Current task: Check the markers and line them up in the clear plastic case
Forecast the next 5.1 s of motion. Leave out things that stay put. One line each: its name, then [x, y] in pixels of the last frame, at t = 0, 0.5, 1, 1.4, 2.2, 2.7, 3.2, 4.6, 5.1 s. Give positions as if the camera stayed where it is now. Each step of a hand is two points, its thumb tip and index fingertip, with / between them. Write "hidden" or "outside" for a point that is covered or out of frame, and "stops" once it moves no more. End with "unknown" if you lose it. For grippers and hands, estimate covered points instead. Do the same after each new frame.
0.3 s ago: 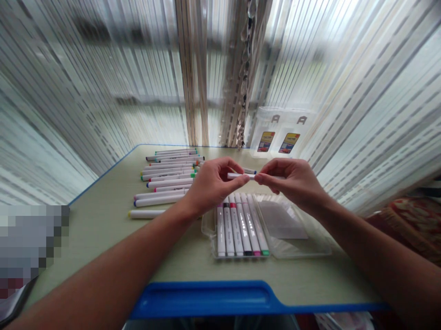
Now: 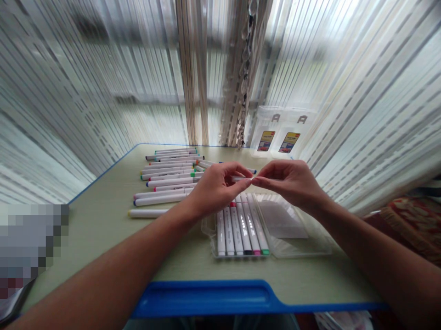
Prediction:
white marker with dark red end: [251, 180] [250, 175] [247, 168] [249, 163] [254, 157] [258, 158] [259, 161] [249, 177] [242, 167]
left hand: [256, 183]/[254, 182] [247, 171]/[250, 174] [232, 159]/[235, 163] [228, 156]/[232, 160] [232, 156]/[233, 158] [245, 166]/[248, 157] [244, 164]/[245, 161] [249, 174]/[251, 179] [224, 159]/[226, 162]
right hand: [249, 185]/[258, 184] [254, 175]/[255, 180] [262, 169]/[256, 169] [272, 164]/[259, 159] [275, 157]/[269, 153] [275, 158]/[270, 155] [276, 158]/[272, 157] [249, 182]/[255, 188] [259, 172]/[253, 171]

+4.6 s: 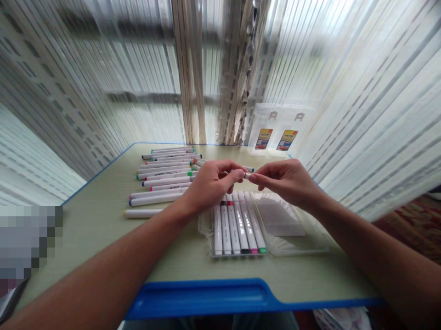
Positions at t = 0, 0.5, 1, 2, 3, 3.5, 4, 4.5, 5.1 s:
white marker with dark red end: [247, 175] [239, 166] [239, 163] [236, 161] [254, 172] [242, 165] [244, 167] [261, 182] [260, 185]
left hand: [246, 173]/[249, 177] [221, 157]/[223, 160] [218, 156]/[219, 159] [232, 151]/[229, 153] [261, 182]/[262, 174] [251, 164]/[247, 157] [252, 164]/[245, 160] [267, 192]/[270, 181] [267, 195]/[274, 183]
right hand: [246, 181]/[253, 186] [256, 170]/[250, 169] [263, 168]/[254, 163] [250, 175]/[244, 174] [246, 186]/[245, 184] [246, 191]/[244, 190] [246, 195]/[245, 197] [246, 191]/[246, 188] [248, 189]/[245, 185]

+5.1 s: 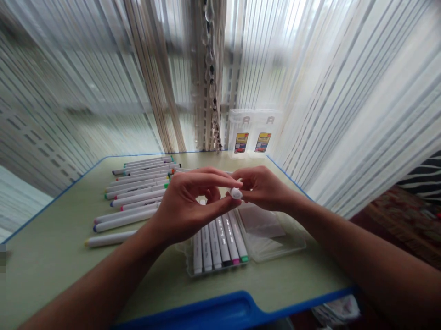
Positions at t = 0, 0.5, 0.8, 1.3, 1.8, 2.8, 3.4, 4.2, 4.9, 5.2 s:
white marker with dark red end: [236, 192] [231, 191] [230, 191] [229, 191] [216, 165] [233, 190] [232, 197] [221, 170] [244, 202] [246, 209]
left hand: [241, 204]/[245, 190] [240, 201]/[246, 186] [238, 201]/[246, 186] [240, 201]/[245, 185] [206, 164]/[199, 157] [228, 193]/[234, 192] [228, 193]/[235, 194] [208, 165]/[206, 165] [224, 176]/[222, 164] [245, 220]/[242, 211]
right hand: [226, 198]/[225, 193] [228, 197]/[228, 195] [227, 196]/[229, 195] [227, 196]/[227, 193] [232, 176]/[231, 173] [230, 201]/[237, 194] [231, 203]/[237, 199] [236, 172]/[242, 175] [233, 191]/[224, 174] [232, 195]/[232, 183]

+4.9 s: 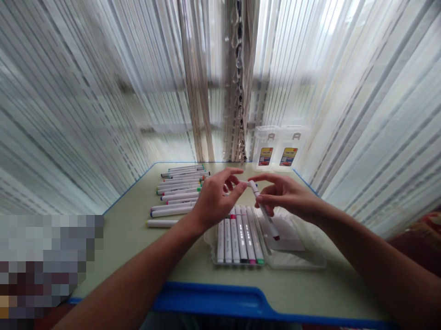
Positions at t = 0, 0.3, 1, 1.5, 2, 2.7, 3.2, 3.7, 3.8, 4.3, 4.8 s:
white marker with dark red end: [264, 210] [267, 219] [267, 232] [264, 228] [265, 228] [266, 228] [264, 226] [264, 237] stops
white marker with green band: [220, 184] [220, 184] [220, 184] [220, 184] [220, 184] [220, 184] [220, 184] [217, 184] [217, 184] [215, 185] [222, 166]
left hand: [247, 185]/[246, 175] [263, 226]/[262, 218] [283, 271]/[275, 247] [285, 271]/[273, 253] [283, 266]/[276, 254] [280, 263]/[278, 253] [283, 270]/[275, 255] [238, 198]/[241, 201] [220, 185]/[223, 187] [218, 184]/[216, 188] [223, 162]/[222, 161]
right hand: [255, 199]/[247, 183] [254, 203]/[255, 192] [255, 216]/[256, 208] [257, 217]/[258, 210] [258, 219]/[257, 210] [257, 218]/[256, 208] [254, 210]/[257, 206] [260, 186]/[261, 194] [260, 185]/[261, 193] [258, 186]/[260, 193] [239, 173]/[237, 181]

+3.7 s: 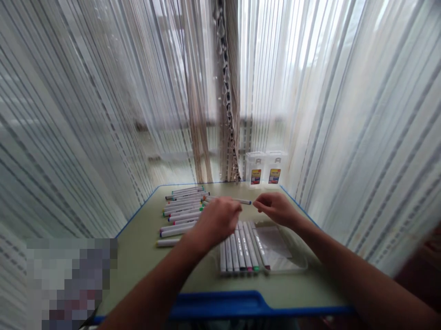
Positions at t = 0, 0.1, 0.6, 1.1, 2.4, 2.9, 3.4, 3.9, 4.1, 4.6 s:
white marker with green band: [218, 204] [218, 204] [217, 204] [223, 190] [246, 199] [241, 194] [244, 192] stops
left hand: [236, 215]/[239, 217] [221, 205]/[223, 206] [218, 204]/[217, 207] [222, 185]/[221, 184] [242, 203]/[245, 210] [231, 195]/[233, 196] [233, 197]/[237, 191] [236, 202]/[241, 193] [236, 203]/[240, 193] [239, 207]/[240, 195]
right hand: [253, 204]/[255, 210] [254, 202]/[256, 209] [252, 204]/[254, 210] [235, 194]/[235, 200] [251, 189]/[252, 190] [250, 191]/[251, 190] [255, 187]/[254, 188] stops

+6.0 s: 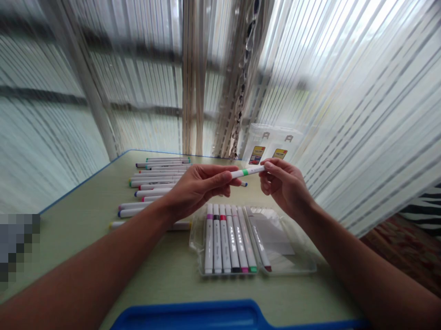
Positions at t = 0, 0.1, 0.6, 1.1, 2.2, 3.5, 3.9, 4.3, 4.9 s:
white marker with green band: [248, 171] [248, 171] [248, 172] [245, 171] [233, 175] [237, 180] [240, 174] [240, 174] [243, 170]
left hand: [236, 176]/[241, 171] [235, 174]/[241, 171] [238, 183]/[241, 172] [232, 172]/[234, 171] [235, 178]/[231, 177] [231, 177]/[235, 179] [223, 171]/[225, 172] [223, 170]/[224, 172] [227, 169]/[228, 170]
right hand: [263, 164]/[264, 167] [263, 165]/[263, 167] [264, 165]/[263, 167] [265, 163]/[265, 166] [253, 173]/[249, 171] [246, 182]/[244, 182] [259, 174]/[251, 172] [256, 180]/[251, 171] [258, 171]/[256, 167]

